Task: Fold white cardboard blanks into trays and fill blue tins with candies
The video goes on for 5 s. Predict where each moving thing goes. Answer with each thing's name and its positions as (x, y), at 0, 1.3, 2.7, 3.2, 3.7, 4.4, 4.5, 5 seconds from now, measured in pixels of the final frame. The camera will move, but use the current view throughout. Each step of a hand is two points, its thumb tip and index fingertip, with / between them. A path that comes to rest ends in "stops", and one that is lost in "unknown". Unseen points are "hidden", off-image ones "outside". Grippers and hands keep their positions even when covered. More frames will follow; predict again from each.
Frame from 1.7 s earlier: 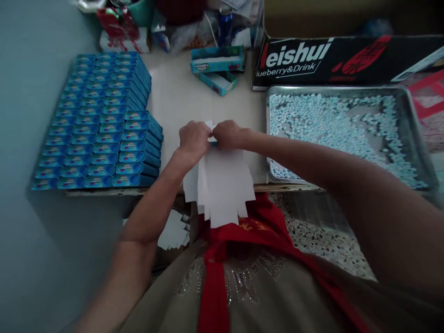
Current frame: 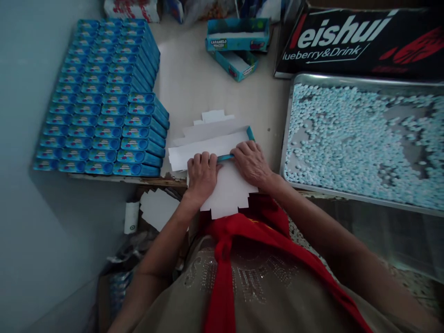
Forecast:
white and teal cardboard tray blank: (212, 148) (214, 146) (219, 151) (220, 153) (218, 156) (227, 176) (229, 173) (230, 178)
left hand: (221, 166)/(215, 161) (209, 164)/(206, 163) (208, 155)/(205, 164) (221, 174)/(212, 169) (221, 172)/(212, 174) (214, 151)/(211, 141) (213, 149)/(213, 140) (210, 156)/(212, 146)
right hand: (232, 158)/(232, 158) (233, 158)/(231, 157) (227, 161)/(226, 158) (228, 166)/(227, 163) (224, 169)/(227, 167) (241, 150)/(246, 136) (242, 149)/(242, 140) (242, 153)/(234, 153)

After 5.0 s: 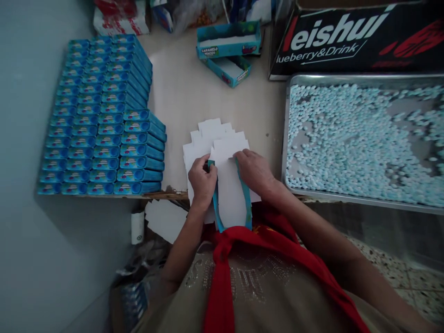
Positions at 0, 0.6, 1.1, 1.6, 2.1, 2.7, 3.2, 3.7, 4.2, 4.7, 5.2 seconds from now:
white and teal cardboard tray blank: (231, 188) (232, 190) (233, 190) (234, 192) (234, 195) (232, 196) (230, 187) (232, 186) (229, 181) (237, 14) (237, 14)
left hand: (210, 167)/(211, 156) (208, 167)/(212, 164) (219, 167)/(219, 163) (225, 166)/(214, 160) (214, 163)/(218, 168) (220, 165)/(218, 166) (217, 166)/(217, 162) (221, 199)/(219, 189) (215, 186)/(214, 174) (214, 144)/(208, 123) (204, 127)/(205, 128)
right hand: (242, 161)/(234, 161) (243, 165)/(234, 168) (239, 165)/(232, 162) (241, 166)/(235, 159) (241, 167)/(232, 156) (227, 166)/(229, 164) (216, 154)/(222, 155) (237, 169)/(237, 180) (229, 161)/(234, 165) (231, 81)/(226, 70) (232, 142)/(232, 121)

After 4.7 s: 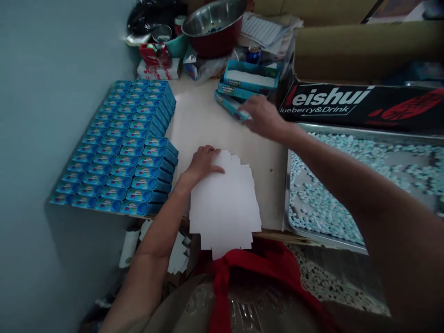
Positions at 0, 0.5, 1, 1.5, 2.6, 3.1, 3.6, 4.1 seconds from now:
white and teal cardboard tray blank: (224, 203) (225, 202) (231, 205) (231, 206) (231, 209) (230, 212) (238, 199) (239, 214)
left hand: (223, 172)/(219, 152) (217, 158)/(218, 159) (219, 153)/(210, 144) (205, 185)/(203, 174) (207, 178)/(205, 174) (212, 183)/(211, 176) (218, 159)/(213, 159) (222, 165)/(218, 175)
right hand: (245, 122)/(240, 113) (241, 174)/(242, 155) (250, 171)/(249, 164) (249, 183)/(250, 172) (244, 175)/(242, 178) (237, 177)/(234, 171) (238, 164)/(236, 164) (245, 182)/(241, 172)

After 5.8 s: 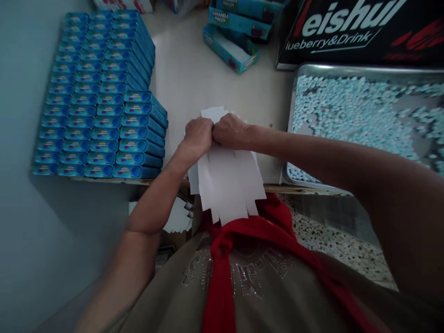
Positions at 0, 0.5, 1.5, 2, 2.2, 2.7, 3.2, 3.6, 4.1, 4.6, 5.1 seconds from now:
white and teal cardboard tray blank: hidden hidden (215, 146) (214, 151) (216, 150) (219, 150) (224, 165) (217, 154) (219, 155) (219, 156) (215, 158)

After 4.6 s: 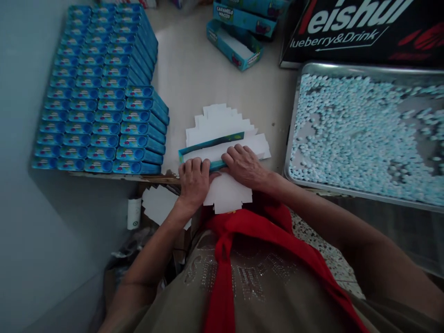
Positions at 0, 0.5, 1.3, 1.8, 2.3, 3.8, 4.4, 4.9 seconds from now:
white and teal cardboard tray blank: (221, 153) (218, 154) (231, 172) (236, 179) (241, 182) (244, 176) (242, 182) (232, 178)
left hand: (218, 171)/(209, 165) (220, 173)/(209, 176) (213, 146)/(215, 134) (213, 148)/(217, 139) (222, 164)/(230, 154) (230, 139)/(232, 143) (230, 151)/(228, 148) (229, 140)/(227, 136)
right hand: (222, 167)/(225, 162) (236, 162)/(229, 165) (249, 145)/(246, 133) (229, 146)/(224, 142) (252, 150)/(251, 149) (249, 154)/(252, 133) (235, 151)/(239, 149) (235, 143)/(236, 146)

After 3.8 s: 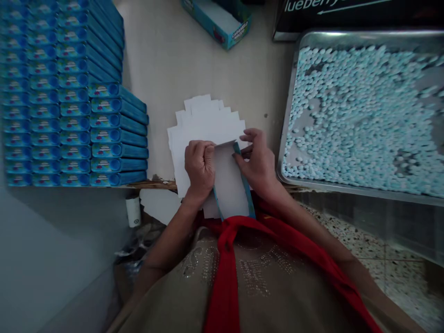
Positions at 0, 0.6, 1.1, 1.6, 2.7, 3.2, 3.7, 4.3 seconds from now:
white and teal cardboard tray blank: (231, 182) (231, 186) (220, 183) outside outside hidden hidden hidden
white and teal cardboard tray blank: hidden hidden hidden (210, 163) (212, 157) (221, 180) (225, 178) (223, 176)
left hand: (212, 143)/(217, 144) (217, 151)/(215, 149) (215, 140)/(213, 135) (197, 130)/(185, 108) (180, 130)/(176, 111) (192, 146)/(195, 139) (198, 133)/(198, 139) (193, 117)/(196, 127)
right hand: (238, 154)/(240, 131) (222, 151)/(227, 149) (223, 141)/(224, 145) outside (236, 108)/(242, 92) (232, 136)/(226, 137) (230, 139)/(217, 139) (226, 136)/(220, 118)

